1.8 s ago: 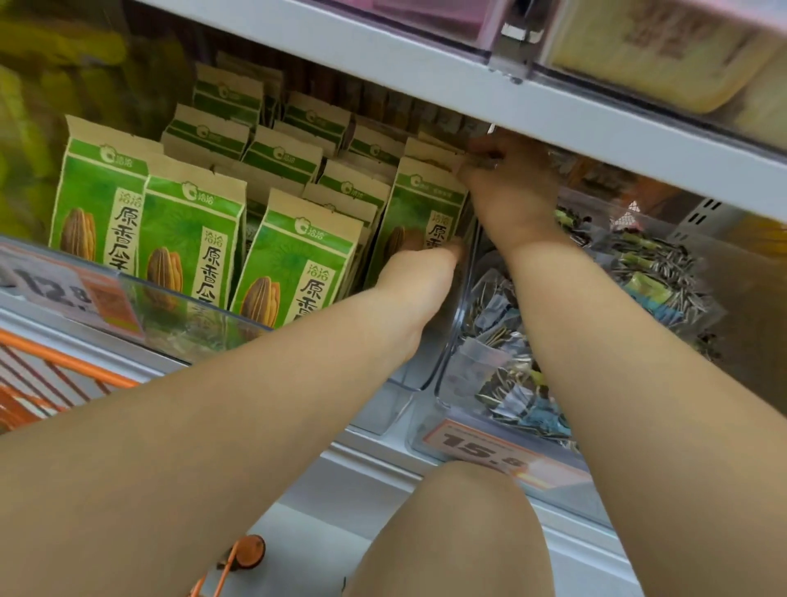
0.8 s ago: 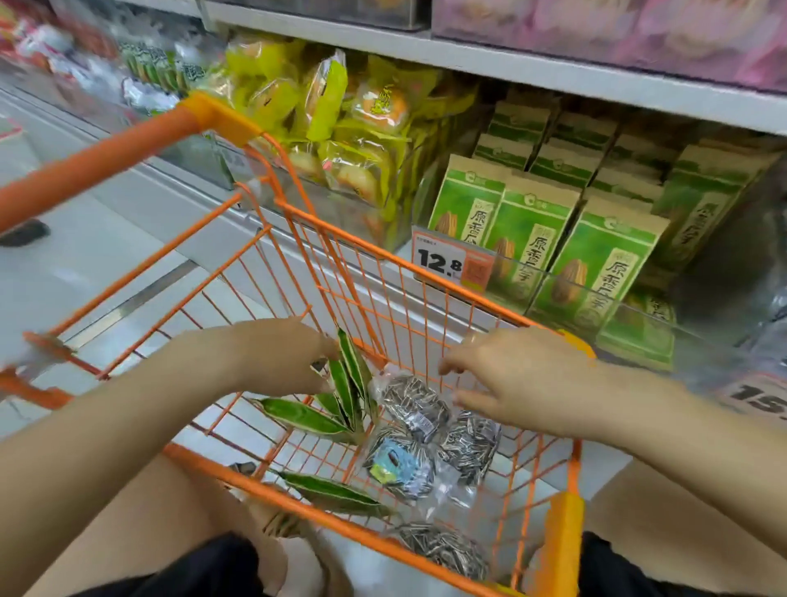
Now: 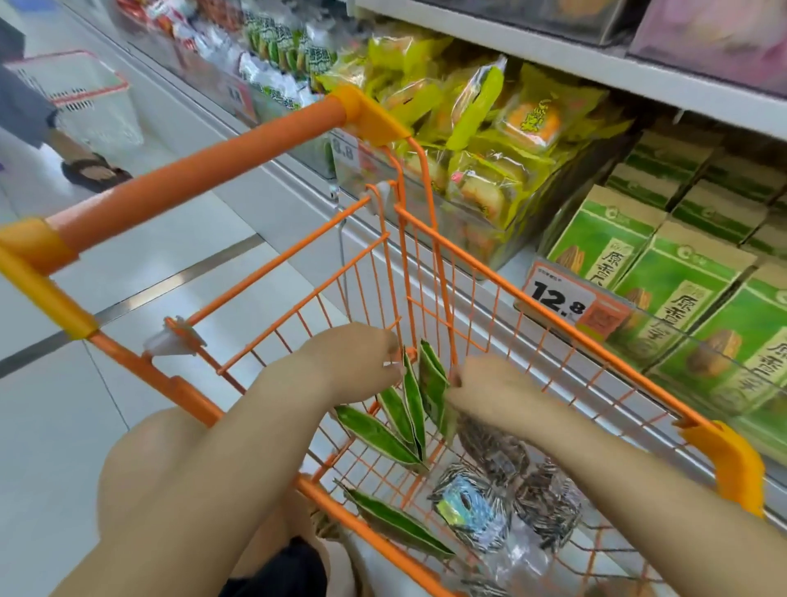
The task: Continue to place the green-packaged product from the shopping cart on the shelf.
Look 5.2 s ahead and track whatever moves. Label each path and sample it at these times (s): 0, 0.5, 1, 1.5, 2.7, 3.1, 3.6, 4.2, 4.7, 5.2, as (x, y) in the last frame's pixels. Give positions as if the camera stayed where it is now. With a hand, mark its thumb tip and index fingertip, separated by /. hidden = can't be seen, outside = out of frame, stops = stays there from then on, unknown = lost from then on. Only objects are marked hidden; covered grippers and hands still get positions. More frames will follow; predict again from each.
green sunflower seed packet: (434, 386) (466, 371) (563, 253) (593, 261) (631, 258) (612, 281) (623, 311) (736, 259) (707, 332) (744, 331)
green sunflower seed packet: (413, 406) (413, 406) (413, 406) (420, 423) (562, 238) (500, 249) (569, 243) (624, 299) (671, 314) (694, 300)
left hand: (406, 359)/(399, 341) (473, 367)/(476, 332) (455, 232)/(458, 277) (438, 377)/(419, 379) (570, 210)/(549, 180) (495, 193)/(526, 205) (560, 237)/(542, 212) (612, 308)/(601, 290) (734, 276)/(715, 249) (723, 253)/(725, 248)
right hand: (449, 386)/(465, 402) (505, 284)/(511, 306) (559, 275)/(566, 258) (590, 276)/(609, 289) (586, 300)/(617, 264) (642, 273)/(635, 254) (599, 326)/(640, 279) (703, 290)/(677, 270) outside/(675, 280) outside

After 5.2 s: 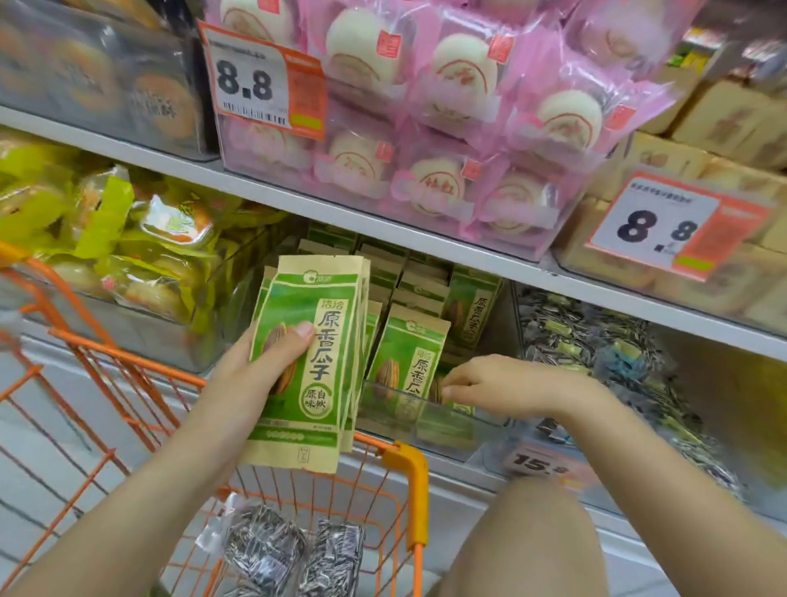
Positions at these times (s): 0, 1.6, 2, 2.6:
green sunflower seed packet: (350, 375) (335, 367) hidden hidden
green sunflower seed packet: (307, 363) (291, 358) (364, 357) (454, 356)
green sunflower seed packet: (449, 406) (462, 330) (456, 341) hidden
right hand: (443, 388)/(442, 395) (466, 330)/(466, 296) (479, 328)/(481, 308) (474, 298)/(479, 281)

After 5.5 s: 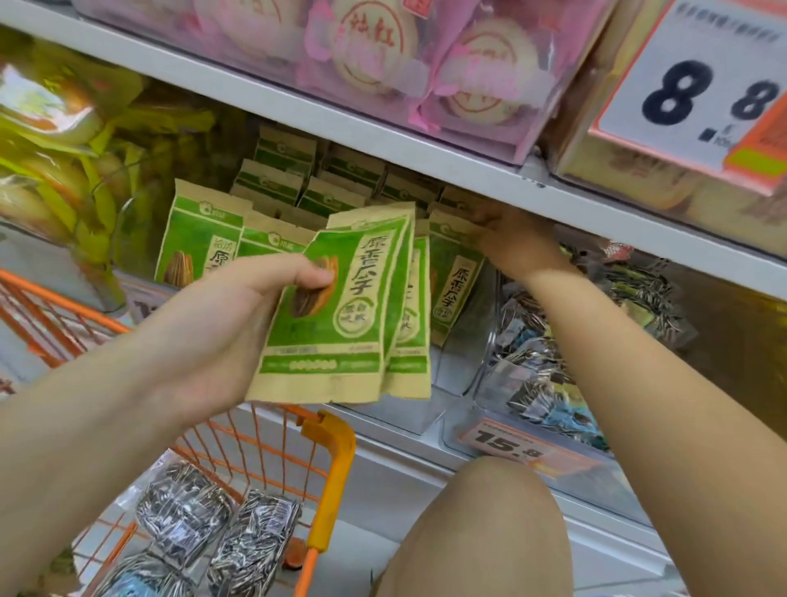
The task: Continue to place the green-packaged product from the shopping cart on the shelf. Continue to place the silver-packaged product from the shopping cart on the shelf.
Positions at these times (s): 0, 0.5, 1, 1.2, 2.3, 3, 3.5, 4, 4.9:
green sunflower seed packet: (338, 308) (448, 282) (450, 304) (437, 302) (437, 298) (439, 319) stops
silver seed bag with blue label: (141, 581) (141, 581) (141, 581) (141, 581) (141, 581) (141, 581) (141, 581) outside (1, 463)
left hand: (338, 302)/(323, 328) (432, 290)/(426, 275) (412, 296)/(446, 201) (415, 304)/(432, 219) (428, 296)/(440, 184) (128, 399)/(160, 383) (2, 526)/(32, 480) outside/(33, 461) outside/(28, 391)
right hand: (462, 229)/(461, 220) (490, 231)/(479, 230) (461, 229)/(450, 226) (445, 291)/(444, 228) (451, 263)/(462, 202) (242, 359)/(242, 341) outside/(137, 545) outside/(137, 562) outside

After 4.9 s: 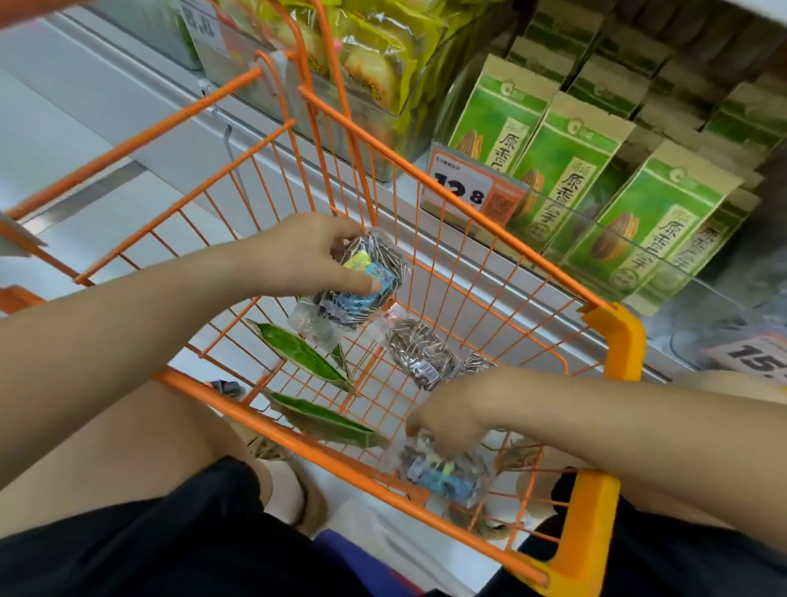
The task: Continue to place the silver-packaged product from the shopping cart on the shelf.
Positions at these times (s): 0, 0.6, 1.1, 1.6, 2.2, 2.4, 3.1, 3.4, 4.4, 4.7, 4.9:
silver seed bag with blue label: (359, 281) (377, 240) (413, 217) (586, 253) outside outside outside outside outside outside outside
silver seed bag with blue label: (440, 469) (434, 388) (481, 301) (603, 304) hidden hidden hidden hidden outside outside outside
left hand: (383, 282)/(367, 234) (399, 224)/(393, 234) (399, 242)/(414, 217) (621, 232)/(599, 217) outside outside outside outside outside outside outside
right hand: (426, 436)/(414, 418) (427, 387)/(434, 363) (486, 263)/(472, 271) (620, 248)/(576, 253) outside outside outside outside outside outside outside

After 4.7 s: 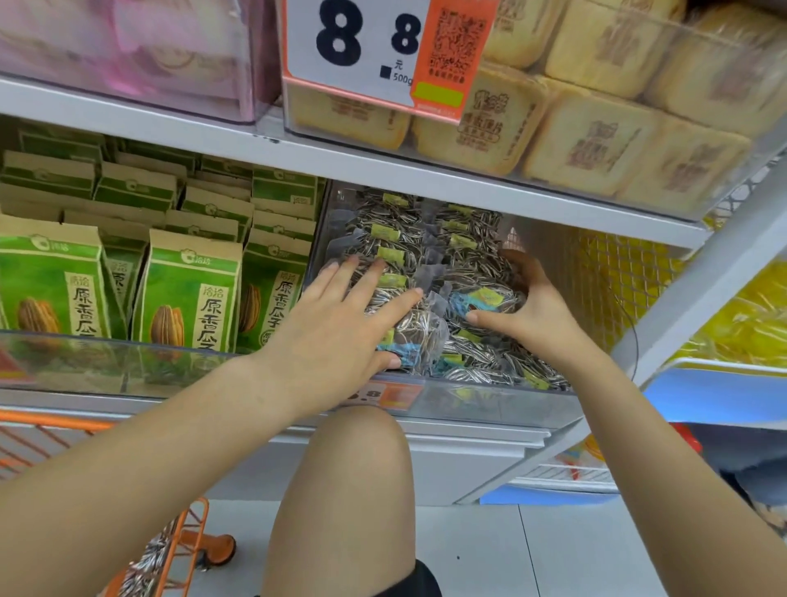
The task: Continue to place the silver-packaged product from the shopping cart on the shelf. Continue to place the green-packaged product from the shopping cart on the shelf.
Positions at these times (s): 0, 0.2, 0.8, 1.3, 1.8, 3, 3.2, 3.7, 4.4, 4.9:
left hand: (399, 357)/(416, 282) (398, 356)/(414, 280) (389, 361)/(402, 286) (385, 360)/(401, 286) (398, 352)/(396, 279) outside outside outside outside outside
right hand: (464, 315)/(497, 249) (470, 307)/(517, 256) (477, 313)/(492, 301) (493, 313)/(510, 312) (490, 317)/(537, 284) outside outside outside outside outside

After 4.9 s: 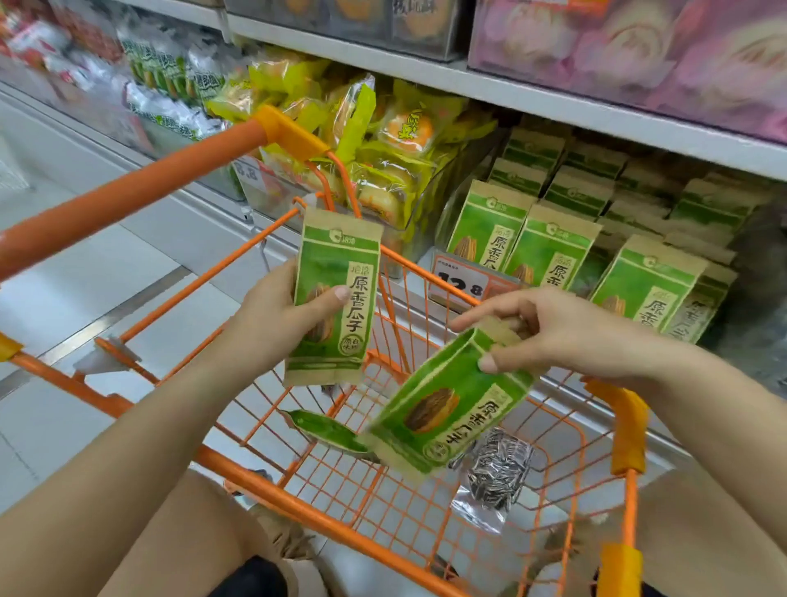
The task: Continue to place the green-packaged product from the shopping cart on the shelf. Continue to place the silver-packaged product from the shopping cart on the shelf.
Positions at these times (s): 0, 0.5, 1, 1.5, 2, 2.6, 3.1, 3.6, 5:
green sunflower seed packet: (333, 298) (460, 339) (629, 391) outside outside outside (741, 293) (709, 305) hidden
green sunflower seed packet: (449, 400) (524, 399) (666, 374) outside outside outside (741, 282) (708, 303) (712, 335)
left hand: (346, 284)/(345, 273) (480, 300)/(484, 294) (709, 382)/(669, 329) (674, 313)/(739, 259) (609, 310)/(644, 306) (593, 297)/(663, 299) (687, 235)/(677, 206) (706, 254)/(700, 214) (650, 284)/(646, 266)
right hand: (479, 367)/(450, 334) (542, 317)/(549, 301) (698, 311)/(731, 255) outside outside outside (750, 265)/(752, 252) (722, 292)/(750, 253) (698, 286)/(688, 261)

